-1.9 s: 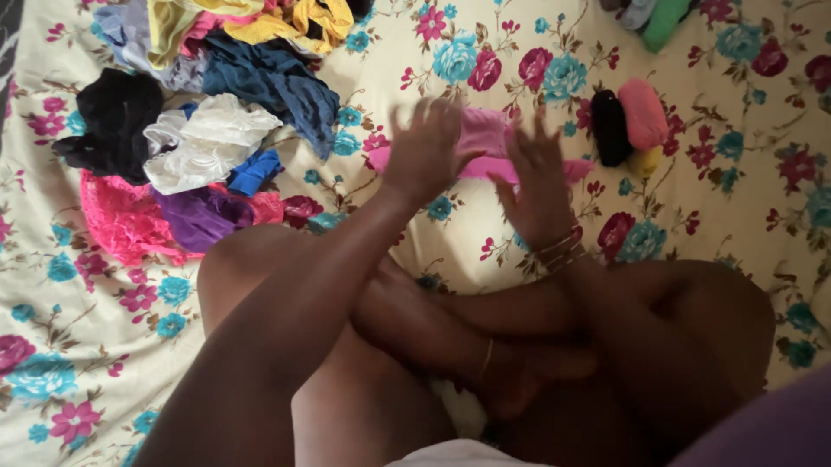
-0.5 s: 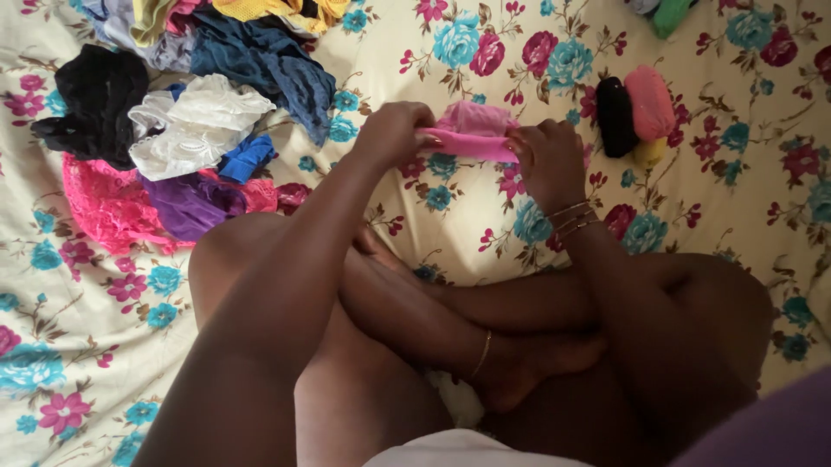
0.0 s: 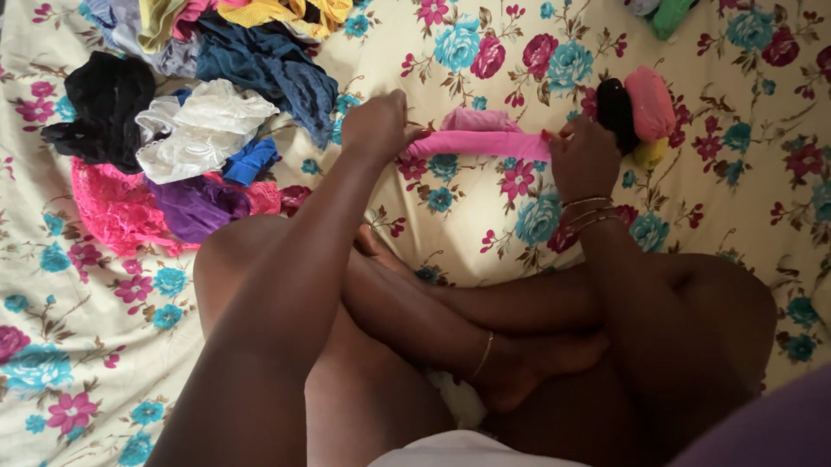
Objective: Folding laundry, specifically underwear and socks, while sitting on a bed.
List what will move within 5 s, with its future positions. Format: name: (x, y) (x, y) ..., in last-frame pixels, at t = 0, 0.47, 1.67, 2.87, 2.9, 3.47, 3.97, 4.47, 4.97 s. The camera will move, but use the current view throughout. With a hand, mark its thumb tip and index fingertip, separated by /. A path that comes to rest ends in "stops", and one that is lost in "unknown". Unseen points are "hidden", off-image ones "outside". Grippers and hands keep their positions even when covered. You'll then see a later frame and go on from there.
pink underwear: (478, 139) (483, 141) (495, 135) (486, 145) (486, 145) (483, 166) (506, 149) (493, 127) (494, 143)
left hand: (426, 134)/(399, 114) (474, 181)/(478, 125) (500, 157)/(499, 119) (472, 96)/(476, 99) (472, 96)/(476, 100) (456, 100)/(476, 113) (489, 122)/(493, 125) (468, 119)/(465, 123) (479, 125)/(489, 115)
right hand: (546, 136)/(563, 137) (496, 167)/(490, 135) (532, 128)/(532, 119) (514, 153)/(477, 121) (506, 155)/(476, 123) (484, 171)/(472, 133) (498, 169)/(501, 131) (492, 153)/(500, 139) (512, 131)/(516, 140)

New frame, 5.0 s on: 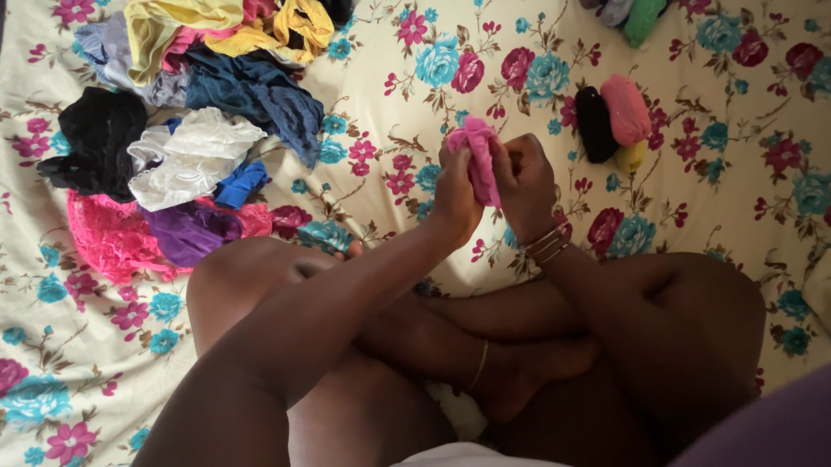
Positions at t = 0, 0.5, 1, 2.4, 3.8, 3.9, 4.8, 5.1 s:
pink underwear: (479, 158) (455, 144) (450, 153) (493, 132) (504, 169) (505, 170) (491, 174) (485, 172)
left hand: (465, 142)/(473, 132) (456, 142)/(466, 140) (436, 119)/(427, 132) (463, 132)/(469, 126) (496, 152)/(501, 159) (499, 152)/(504, 159) (472, 147)/(489, 167) (458, 130)/(472, 151)
right hand: (495, 147)/(500, 155) (469, 164)/(474, 143) (466, 199)/(444, 152) (519, 151)/(519, 132) (537, 137)/(534, 132) (535, 140)/(532, 140) (496, 172)/(506, 153) (505, 163)/(501, 148)

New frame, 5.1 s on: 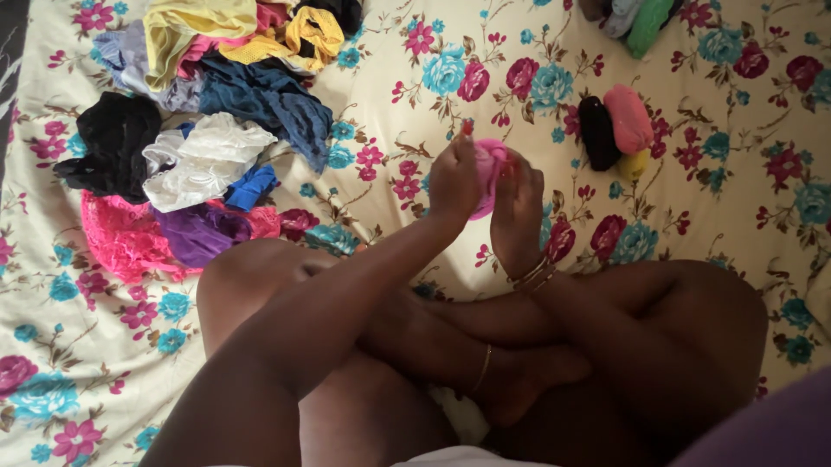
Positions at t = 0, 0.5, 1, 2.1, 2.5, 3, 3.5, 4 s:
pink underwear: (488, 175) (513, 189) (502, 193) (496, 177) (501, 177) (479, 160) (468, 149) (495, 175)
left hand: (462, 134)/(476, 154) (502, 158)/(514, 163) (499, 143)/(497, 134) (490, 157)/(498, 176) (500, 141)/(503, 161) (456, 129)/(471, 135) (416, 114)/(443, 110) (460, 125)/(488, 137)
right hand: (508, 167)/(505, 152) (551, 160)/(518, 152) (512, 179)/(506, 162) (510, 159)/(520, 171) (525, 165)/(512, 177) (490, 183)/(498, 173) (506, 176)/(507, 163) (493, 177)/(507, 158)

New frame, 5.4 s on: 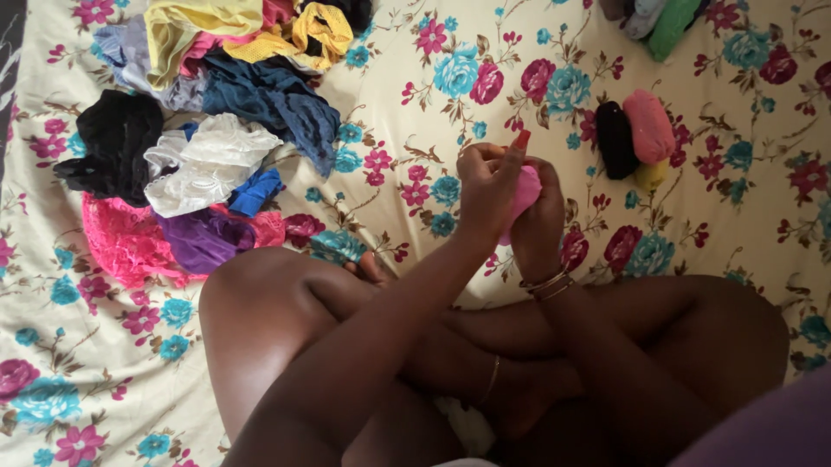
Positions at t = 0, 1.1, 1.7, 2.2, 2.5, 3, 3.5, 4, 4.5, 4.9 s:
pink underwear: (523, 192) (512, 173) (499, 156) (487, 153) (478, 154) (497, 172) (510, 178) (525, 185) (515, 182) (527, 161)
left hand: (519, 151)/(504, 150) (493, 158)/(496, 171) (469, 130)/(484, 143) (450, 135)/(466, 138) (436, 119)/(454, 113) (467, 129)/(476, 151) (495, 140)/(494, 155) (509, 152)/(509, 171) (503, 131)/(497, 138) (512, 150)/(513, 143)
right hand: (514, 178)/(515, 162) (544, 164)/(543, 170) (524, 181)/(525, 169) (515, 164)/(506, 163) (510, 177)/(501, 162) (518, 173)/(508, 177) (521, 156)/(524, 147) (527, 160)/(534, 152) (541, 174)/(509, 193) (525, 163)/(528, 173)

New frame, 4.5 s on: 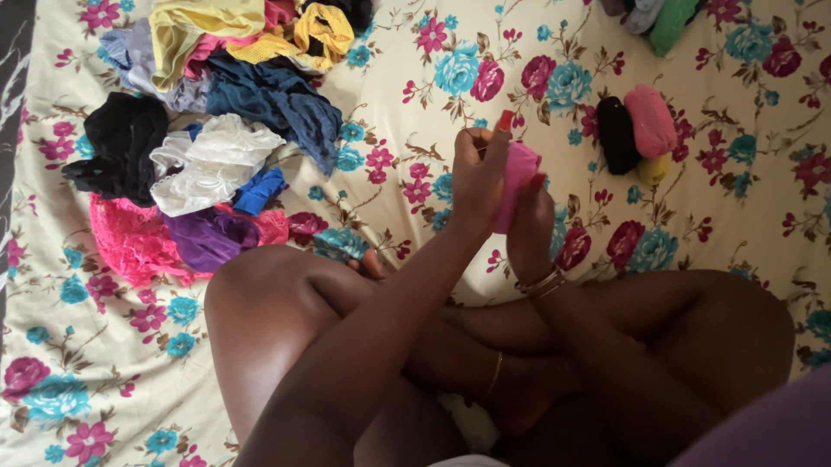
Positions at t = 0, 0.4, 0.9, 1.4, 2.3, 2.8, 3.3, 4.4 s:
pink underwear: (515, 182) (527, 161) (497, 159) (484, 156) (476, 164) (517, 175) (523, 187) (503, 165)
left hand: (503, 131)/(498, 138) (513, 150)/(513, 143) (496, 130)/(493, 145) (471, 130)/(472, 144) (450, 103)/(460, 129) (515, 139)/(492, 157) (501, 146)/(510, 159) (499, 121)/(498, 128)
right hand: (542, 173)/(510, 193) (525, 163)/(529, 172) (512, 163)/(515, 164) (497, 182)/(501, 169) (505, 185)/(489, 169) (528, 156)/(528, 151) (538, 154)/(532, 152) (557, 154)/(535, 157)

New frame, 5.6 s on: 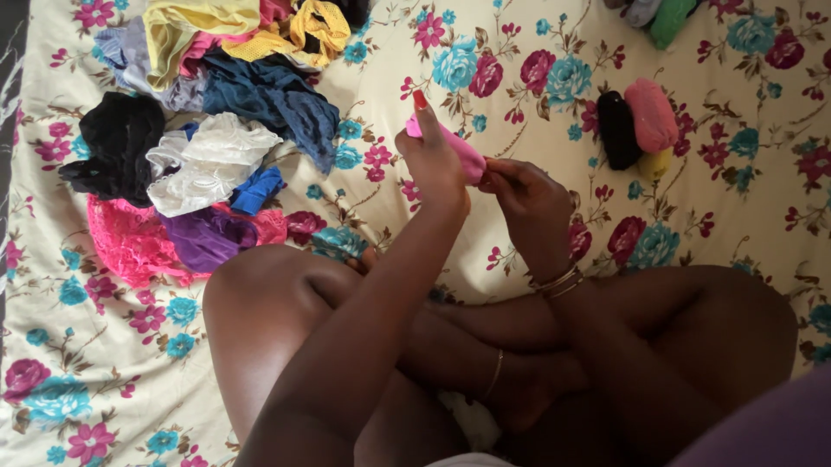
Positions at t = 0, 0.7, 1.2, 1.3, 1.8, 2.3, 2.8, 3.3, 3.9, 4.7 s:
pink underwear: (454, 149) (476, 161) (475, 161) (475, 162) (470, 169) (479, 157) (471, 181) (481, 176) (479, 186) (500, 185)
left hand: (421, 110)/(426, 126) (464, 126)/(462, 137) (445, 105)/(477, 123) (452, 104)/(484, 123) (454, 106)/(471, 113) (459, 103)/(475, 113) (442, 88)/(461, 116) (467, 101)/(483, 118) (460, 94)/(480, 121) (500, 114)/(498, 127)
right hand: (491, 175)/(491, 162) (498, 191)/(493, 191) (501, 186)/(496, 180) (499, 191)/(491, 182) (487, 204)/(482, 199) (480, 194)/(472, 179) (466, 204)/(465, 194) (483, 180)/(469, 180) (488, 184)/(475, 161) (486, 181)/(478, 163)

